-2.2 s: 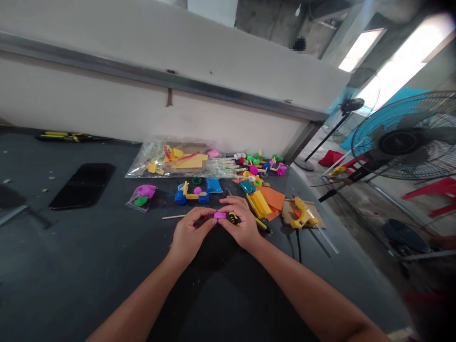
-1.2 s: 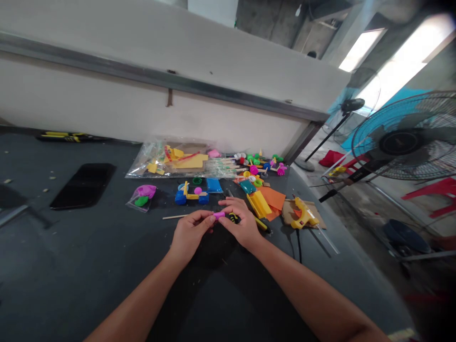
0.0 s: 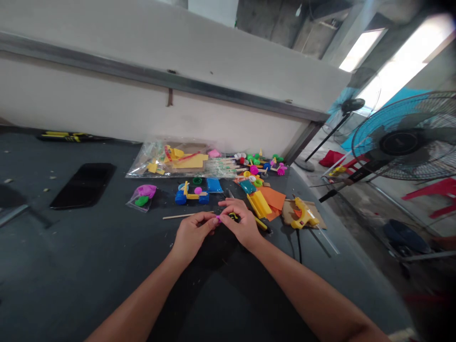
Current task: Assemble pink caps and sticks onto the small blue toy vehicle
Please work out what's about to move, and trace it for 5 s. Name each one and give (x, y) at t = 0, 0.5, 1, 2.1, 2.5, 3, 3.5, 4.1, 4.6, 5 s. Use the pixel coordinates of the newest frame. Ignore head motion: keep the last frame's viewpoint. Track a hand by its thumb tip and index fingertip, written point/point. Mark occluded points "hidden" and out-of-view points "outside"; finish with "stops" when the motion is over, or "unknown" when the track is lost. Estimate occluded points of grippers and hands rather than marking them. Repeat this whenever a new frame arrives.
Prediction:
left hand: (220, 219)/(219, 219) (218, 216)/(217, 218) (217, 216)/(217, 218) (218, 218)/(219, 220) (219, 218)/(219, 221) (217, 216)/(220, 222) (216, 215)/(222, 222) (216, 215)/(220, 222) (212, 214)/(218, 219) (210, 212)/(217, 216)
right hand: (221, 216)/(222, 219) (223, 214)/(223, 218) (223, 215)/(223, 219) (220, 221)/(218, 214) (220, 220)/(218, 215) (219, 222)/(216, 216) (219, 221)/(217, 214) (219, 221)/(218, 215) (222, 224)/(214, 218) (222, 227)/(212, 220)

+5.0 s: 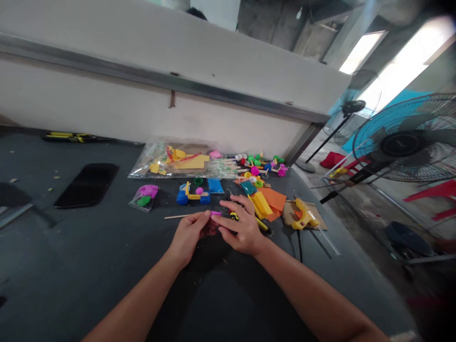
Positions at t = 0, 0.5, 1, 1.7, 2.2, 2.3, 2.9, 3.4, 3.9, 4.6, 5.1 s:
left hand: (211, 212)/(218, 216) (213, 214)/(219, 216) (214, 213)/(218, 218) (219, 216)/(220, 222) (216, 216)/(219, 221) (216, 217)/(219, 221) (215, 215)/(217, 220) (215, 215)/(219, 220) (214, 214)/(217, 220) (220, 219)/(221, 223) (215, 214)/(218, 219)
right hand: (223, 227)/(213, 220) (226, 224)/(217, 212) (222, 223)/(219, 209) (223, 220)/(220, 213) (221, 222)/(217, 216) (220, 223)/(217, 216) (220, 223)/(218, 218) (220, 224)/(218, 212) (220, 227)/(217, 212) (220, 223)/(218, 218) (221, 225)/(218, 212)

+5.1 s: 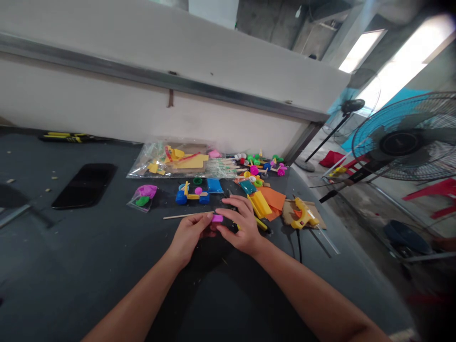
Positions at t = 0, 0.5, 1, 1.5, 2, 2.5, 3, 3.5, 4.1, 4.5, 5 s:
small pink clay piece: (217, 219) (216, 219) (212, 221) (204, 220) (204, 220) (205, 219) (206, 219) (208, 220) (208, 223) stops
left hand: (214, 214)/(217, 219) (212, 214)/(216, 220) (195, 205)/(217, 205) (190, 203)/(213, 201) (187, 202)/(214, 201) (186, 201)/(213, 200) (185, 200)/(214, 200) (188, 202)/(214, 201) (195, 205)/(218, 203) stops
right hand: (220, 225)/(217, 211) (220, 227)/(217, 211) (215, 225)/(215, 220) (205, 247)/(201, 214) (206, 246)/(202, 213) (208, 244)/(205, 210) (210, 241)/(208, 208) (210, 236)/(211, 212) (211, 233)/(211, 222) (208, 243)/(203, 214) (208, 244)/(202, 217)

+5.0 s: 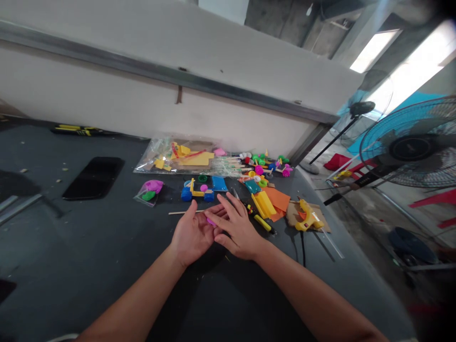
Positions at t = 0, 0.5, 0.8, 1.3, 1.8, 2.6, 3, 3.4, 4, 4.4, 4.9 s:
left hand: (200, 201)/(225, 201) (198, 199)/(224, 200) (199, 200)/(225, 199) (202, 202)/(227, 203) (205, 202)/(225, 206) (206, 204)/(225, 208) (207, 205)/(225, 210) (202, 202)/(223, 202) stops
right hand: (212, 241)/(207, 214) (214, 239)/(208, 215) (213, 240)/(212, 210) (219, 224)/(220, 219) (224, 218)/(222, 213) (219, 225)/(220, 221) (217, 229)/(223, 220) (212, 241)/(211, 209) (212, 241)/(209, 211) (213, 239)/(209, 211) (220, 221)/(221, 219)

